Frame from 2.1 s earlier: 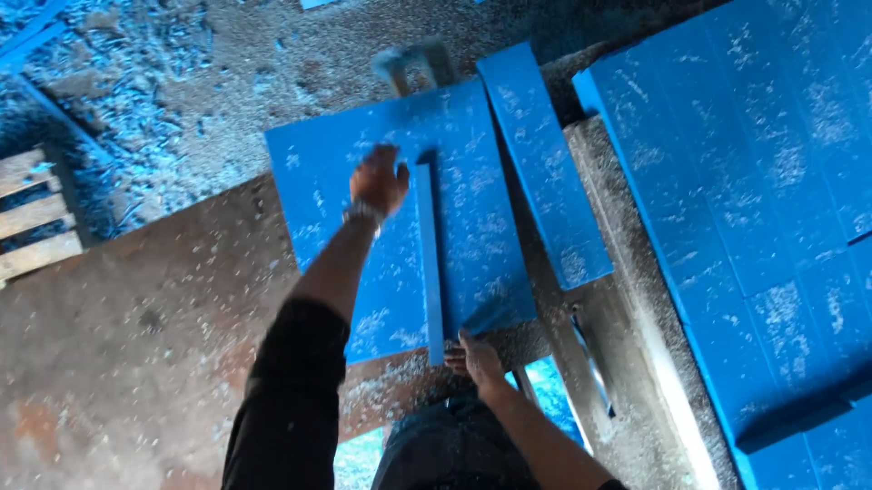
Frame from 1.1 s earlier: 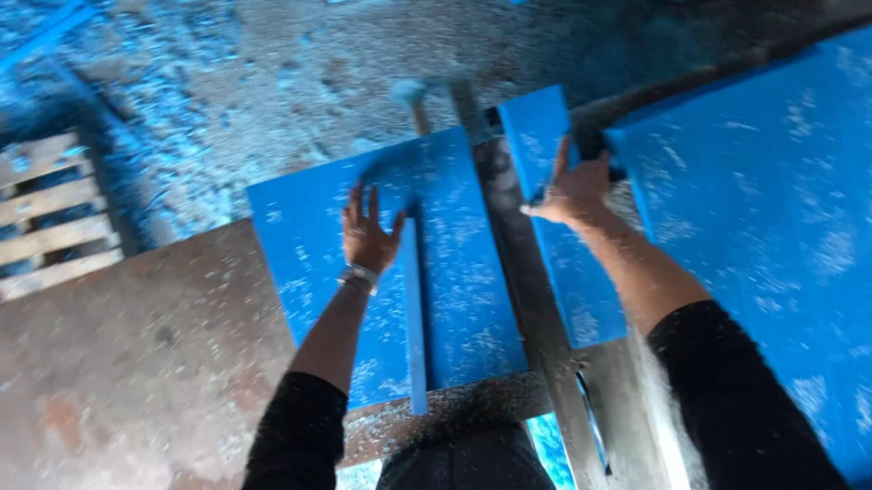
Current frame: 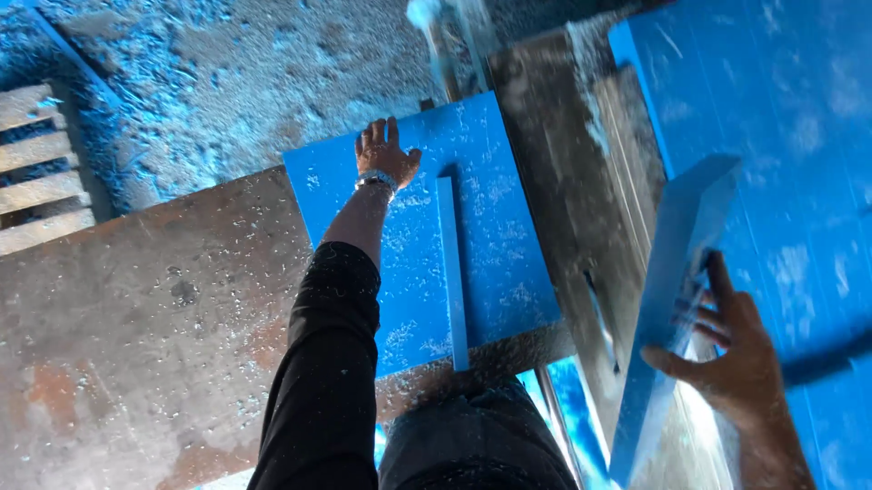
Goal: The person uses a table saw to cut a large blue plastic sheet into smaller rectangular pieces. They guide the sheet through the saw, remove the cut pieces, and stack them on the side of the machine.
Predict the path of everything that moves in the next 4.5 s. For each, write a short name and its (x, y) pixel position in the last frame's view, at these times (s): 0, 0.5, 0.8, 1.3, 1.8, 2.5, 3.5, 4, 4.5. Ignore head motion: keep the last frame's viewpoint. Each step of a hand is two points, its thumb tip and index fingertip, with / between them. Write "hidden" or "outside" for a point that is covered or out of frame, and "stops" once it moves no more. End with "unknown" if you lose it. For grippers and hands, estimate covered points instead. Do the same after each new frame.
large blue plastic sheet: (422, 234) (433, 278) (443, 315) (453, 362) (457, 374) (479, 418) stops
blue rectangular plastic plank: (670, 320) (676, 445) outside outside outside outside outside outside outside
rusty metal sliding saw table: (184, 333) (181, 388) (209, 432) outside outside (194, 391) stops
left hand: (413, 149)/(386, 117) (436, 220)/(418, 185) (448, 354)/(441, 321) (453, 420)/(438, 390) (456, 428)/(442, 399) (594, 453)/(583, 436) (688, 408)/(652, 390) (684, 409)/(641, 388) (709, 401)/(657, 370)
right hand: (645, 364)/(718, 257) (649, 473)/(725, 385) outside/(682, 432) outside/(683, 482) outside outside outside outside outside

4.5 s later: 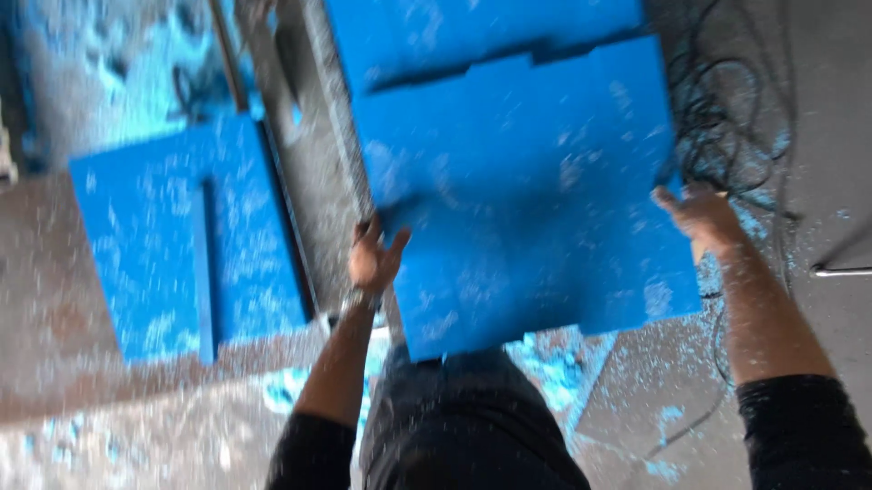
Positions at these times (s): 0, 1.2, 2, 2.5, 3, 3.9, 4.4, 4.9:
large blue plastic sheet: (191, 245) (194, 201) (197, 197) (217, 186) (219, 180) (222, 185) (222, 197) (248, 177)
left hand: (409, 232)/(380, 212) (166, 287)/(138, 273) (160, 260)/(138, 257) (144, 243)/(136, 243) (132, 221)/(128, 226) (137, 218)/(137, 220) (156, 204)/(152, 203) (180, 197)/(173, 196)
right hand: (656, 192)/(682, 201) (273, 317)/(286, 301) (288, 260)/(332, 254) (301, 132)/(331, 120) (327, 267)/(335, 238) (381, 356)/(361, 335) (324, 294)/(322, 317) (344, 263)/(359, 291)

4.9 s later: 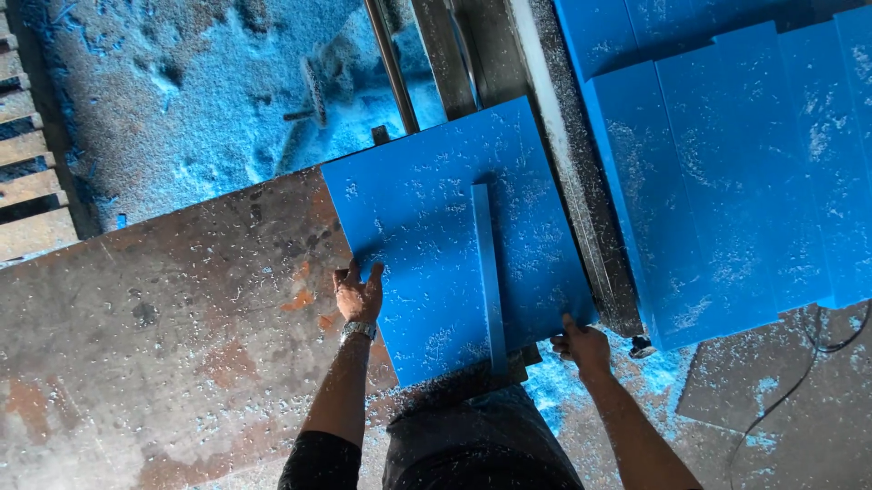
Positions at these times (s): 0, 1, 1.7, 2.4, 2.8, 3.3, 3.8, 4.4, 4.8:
large blue plastic sheet: (459, 240) (479, 233) (451, 193) (445, 190) (445, 195) (448, 190) (443, 190) (439, 182) (431, 167)
thin blue push stick: (489, 279) (512, 258) (611, 374) (613, 365) (611, 366) (610, 361) (605, 354) (602, 344) (604, 333)
rusty metal sliding saw table: (163, 354) (163, 354) (163, 354) (172, 308) (159, 321) (152, 319) (154, 319) (152, 311) (147, 296)
left hand: (381, 265)/(358, 262) (438, 320)/(417, 280) (439, 322)/(411, 269) (435, 324)/(407, 268) (430, 325)/(403, 272) (428, 322)/(401, 269) (427, 317)/(399, 266) (424, 312)/(394, 258) (422, 302)/(390, 248)
right hand: (556, 317)/(562, 341) (508, 338)/(522, 336) (638, 451)/(649, 458) (640, 438)/(655, 452) (635, 441)/(649, 453) (633, 437)/(645, 449) (629, 431)/(641, 442) (627, 420)/(638, 429) (629, 405)/(643, 398)

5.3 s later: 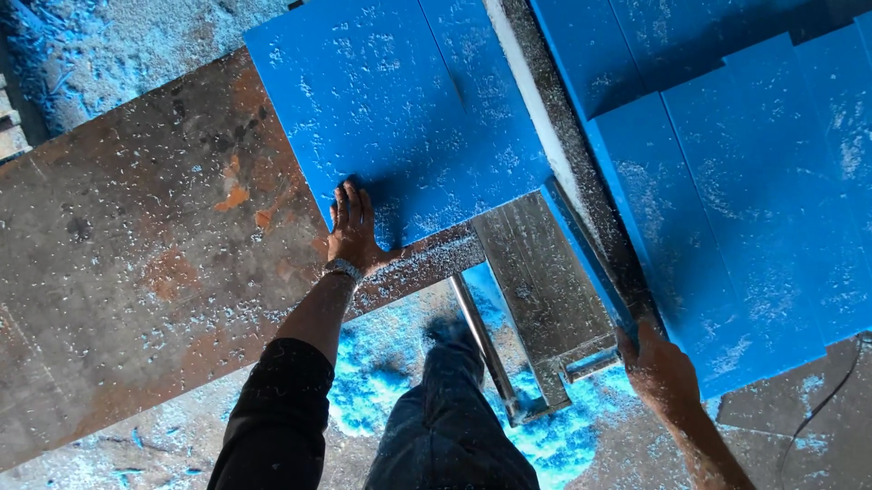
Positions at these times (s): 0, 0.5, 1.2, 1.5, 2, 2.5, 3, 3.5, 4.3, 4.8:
large blue plastic sheet: (398, 102) (387, 77) (350, 71) (342, 58) (327, 31) outside (295, 4) outside stops
blue rectangular plastic plank: hidden hidden (452, 32) (443, 4) outside outside outside outside outside outside
thin blue push stick: (590, 265) (587, 238) (567, 206) (549, 154) (503, 34) (303, 81) (278, 40) stops
rusty metal sliding saw table: (136, 259) (128, 244) (107, 219) (92, 197) (71, 145) outside stops
left hand: (405, 249)/(362, 190) (396, 234)/(352, 176) (386, 216)/(343, 157) (380, 202)/(339, 138) (332, 168)/(293, 114) (282, 13)/outside outside outside (306, 84)/(276, 49) (293, 107)/(271, 82)
right hand: (622, 338)/(638, 338) (615, 323)/(631, 330) (597, 293)/(614, 302) (586, 254)/(603, 266) (547, 176)/(566, 185) (385, 176)/(394, 190) (375, 140)/(370, 158) outside outside outside

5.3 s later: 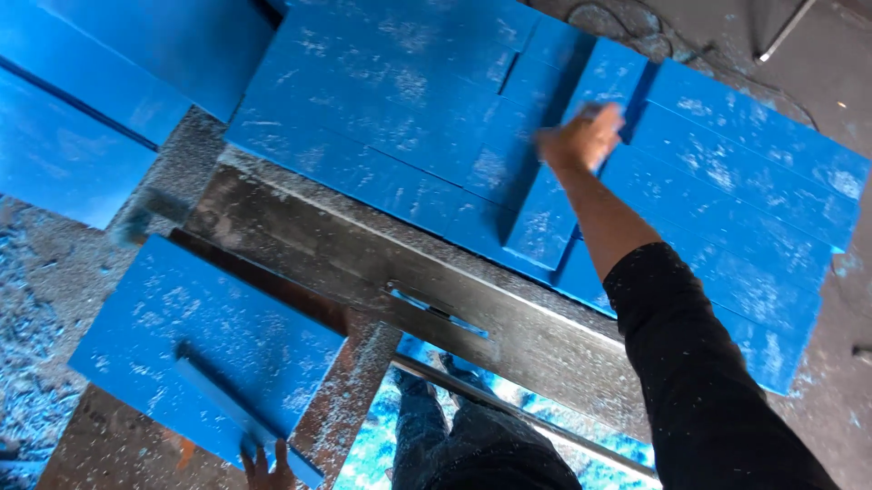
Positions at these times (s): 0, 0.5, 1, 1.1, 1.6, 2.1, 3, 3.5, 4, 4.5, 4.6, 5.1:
large blue plastic sheet: (207, 354) (207, 354) (207, 354) (207, 354) (207, 354) (229, 390) (273, 389) (277, 424) (320, 456) (399, 451) (413, 456) (450, 484)
blue rectangular plastic plank: (575, 154) (573, 162) (563, 147) (562, 148) (552, 283) stops
rusty metal sliding saw table: (129, 456) (129, 456) (129, 456) (129, 456) (129, 456) (129, 456) outside outside outside outside outside outside
left hand: (287, 440)/(266, 441) (279, 446)/(259, 449) (289, 444)/(262, 445) (289, 442)/(263, 443) (261, 430)/(241, 428) (181, 363)/(142, 351) (164, 377)/(132, 374) (201, 391)/(156, 388) (301, 465)/(263, 460) (390, 487)/(351, 488) outside outside
right hand: (549, 135)/(589, 111) (530, 175)/(544, 145) (527, 161)/(541, 133) (527, 160)/(542, 133) (481, 306)/(475, 308) (381, 451)/(399, 443) (435, 450)/(406, 432) (415, 483)/(399, 467) (470, 455)/(465, 451) (536, 452)/(524, 445) (544, 454)/(542, 447) (560, 475)/(586, 489)

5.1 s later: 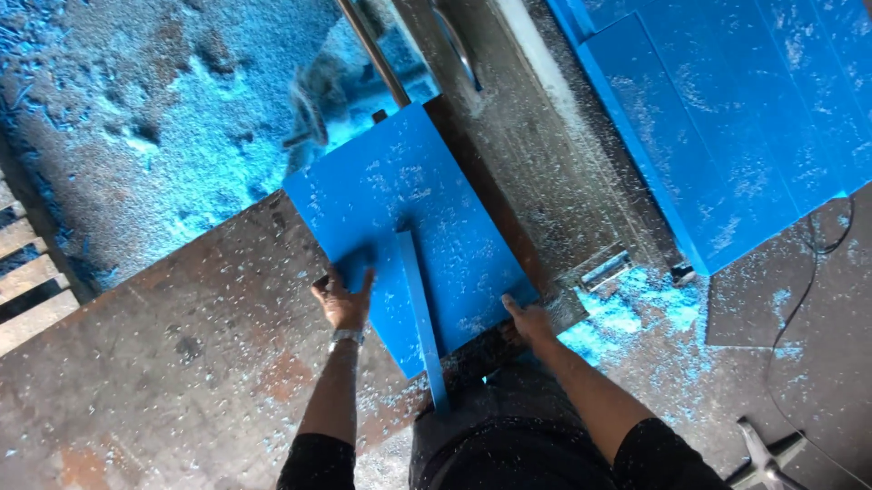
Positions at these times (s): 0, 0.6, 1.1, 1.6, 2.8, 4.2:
large blue plastic sheet: (411, 238) (455, 228) (479, 180) (494, 171) (527, 173) (519, 177)
thin blue push stick: (424, 323) (424, 323) (424, 323) (424, 323) (662, 307) (669, 309)
rusty metal sliding saw table: (191, 367) (227, 354) (227, 354) (227, 354) (227, 354) (245, 359)
left hand: (377, 276)/(332, 265) (407, 254)/(371, 250) (429, 213)/(395, 207) (445, 218)/(413, 194) (534, 287)/(490, 248) (512, 290)/(483, 255)
right hand: (500, 299)/(512, 329) (530, 296)/(541, 321) (559, 248)/(566, 269) (516, 315)/(534, 310) (716, 371)/(719, 371) (714, 376)/(731, 385)

